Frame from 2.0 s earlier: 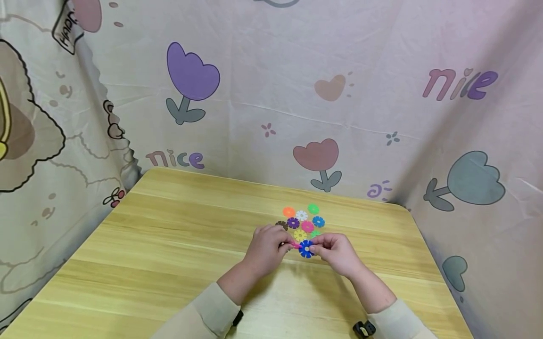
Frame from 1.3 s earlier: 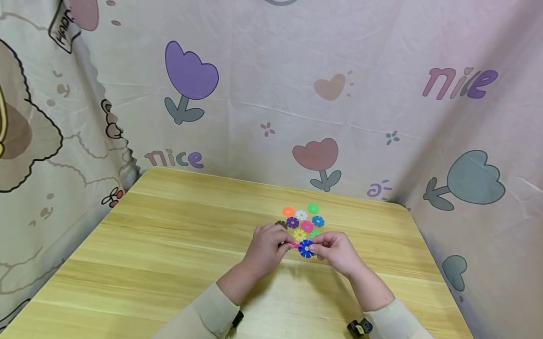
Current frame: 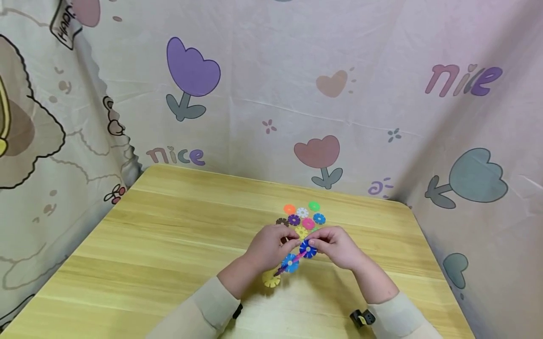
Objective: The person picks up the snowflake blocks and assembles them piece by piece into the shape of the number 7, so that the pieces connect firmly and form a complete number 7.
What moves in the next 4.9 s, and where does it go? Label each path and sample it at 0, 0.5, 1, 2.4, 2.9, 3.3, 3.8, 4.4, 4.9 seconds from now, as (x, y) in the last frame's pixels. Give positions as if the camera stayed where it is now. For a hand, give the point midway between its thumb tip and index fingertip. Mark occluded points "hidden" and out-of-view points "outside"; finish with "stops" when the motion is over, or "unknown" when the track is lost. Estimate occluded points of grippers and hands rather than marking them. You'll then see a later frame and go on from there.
dark blue snowflake block: (308, 249) (301, 244) (294, 237) (295, 239) (293, 239) (293, 238) stops
green snowflake block: (317, 232) (317, 232) (317, 232) (317, 231) (318, 232) (318, 232) (317, 233) (311, 234) (306, 237)
left hand: (296, 245) (294, 242) (289, 235) (290, 237) (289, 237) (288, 236) (286, 234) stops
right hand: (303, 244) (311, 233) (318, 229) (315, 234) (317, 233) (317, 233) (317, 235) (311, 239) (306, 241)

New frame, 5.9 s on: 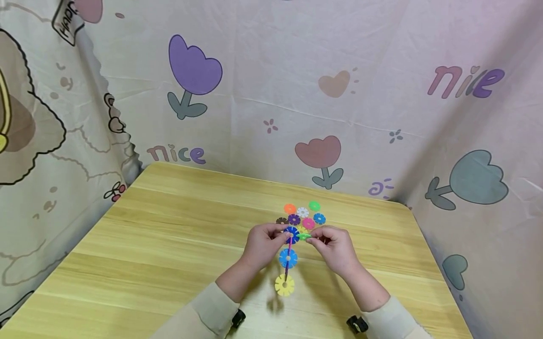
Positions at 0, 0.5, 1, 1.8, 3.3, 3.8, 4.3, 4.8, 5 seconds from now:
multicolored snowflake block chain: (288, 259) (287, 259) (286, 260) (282, 266) (275, 260) stops
dark blue snowflake block: (291, 235) (291, 236) (290, 237) (282, 242) (274, 236) stops
green snowflake block: (304, 236) (303, 237) (302, 239) (298, 241) (291, 238) stops
left hand: (285, 233) (285, 234) (284, 235) (292, 243) (283, 237) (280, 239) stops
right hand: (303, 242) (301, 242) (300, 244) (296, 248) (302, 242) (319, 224) (324, 212) (318, 217) (316, 218)

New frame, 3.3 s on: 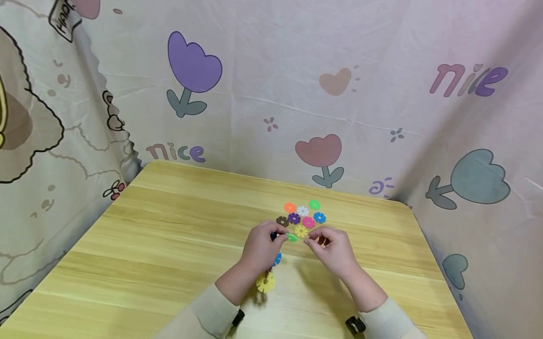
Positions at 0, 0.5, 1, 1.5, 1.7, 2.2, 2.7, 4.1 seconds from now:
light blue snowflake block: (319, 218) (319, 218) (319, 218) (319, 217) (319, 217) (319, 217) (320, 219) (315, 230)
right hand: (302, 242) (319, 223) (324, 211) (318, 216) (316, 217) (317, 218) (320, 218) (314, 231)

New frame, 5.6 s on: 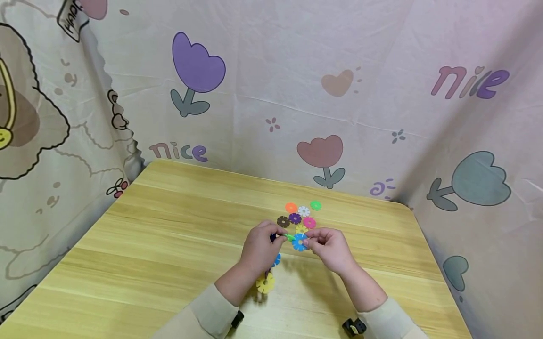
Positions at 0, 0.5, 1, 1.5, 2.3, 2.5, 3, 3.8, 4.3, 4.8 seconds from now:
right hand: (300, 241) (299, 242) (298, 241) (299, 243) (306, 236) (305, 234) (303, 227) (297, 232) stops

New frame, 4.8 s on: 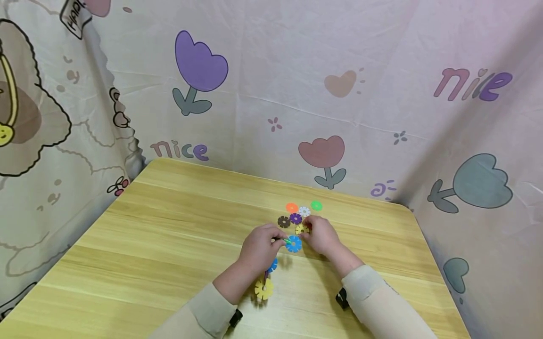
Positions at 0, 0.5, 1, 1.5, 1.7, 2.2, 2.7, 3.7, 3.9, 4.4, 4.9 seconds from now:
multicolored snowflake block chain: (271, 266) (270, 266) (269, 265) (268, 261) (268, 260) (268, 260) (269, 260) (269, 260) (269, 260) (268, 259) (261, 276)
yellow snowflake block: (301, 230) (304, 232) (307, 231) (308, 231) (307, 233) (304, 237) (303, 237) (301, 237) (301, 237) (299, 238) (297, 240)
right hand: (297, 232) (301, 231) (306, 231) (308, 234) (308, 236) (304, 241) (302, 242) (301, 242) (300, 242) stops

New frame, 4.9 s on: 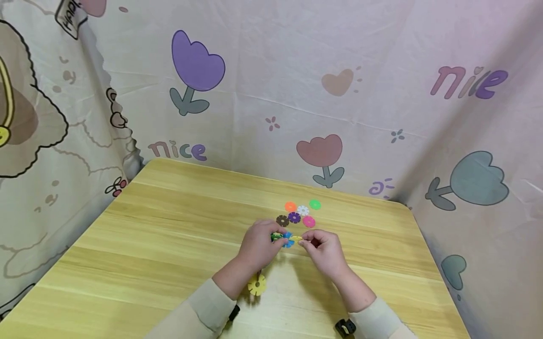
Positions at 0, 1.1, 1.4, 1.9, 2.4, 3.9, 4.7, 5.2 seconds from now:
multicolored snowflake block chain: (260, 275) (253, 283) stops
right hand: (295, 243) (293, 244) (306, 231) (311, 218) (311, 216) (304, 222) stops

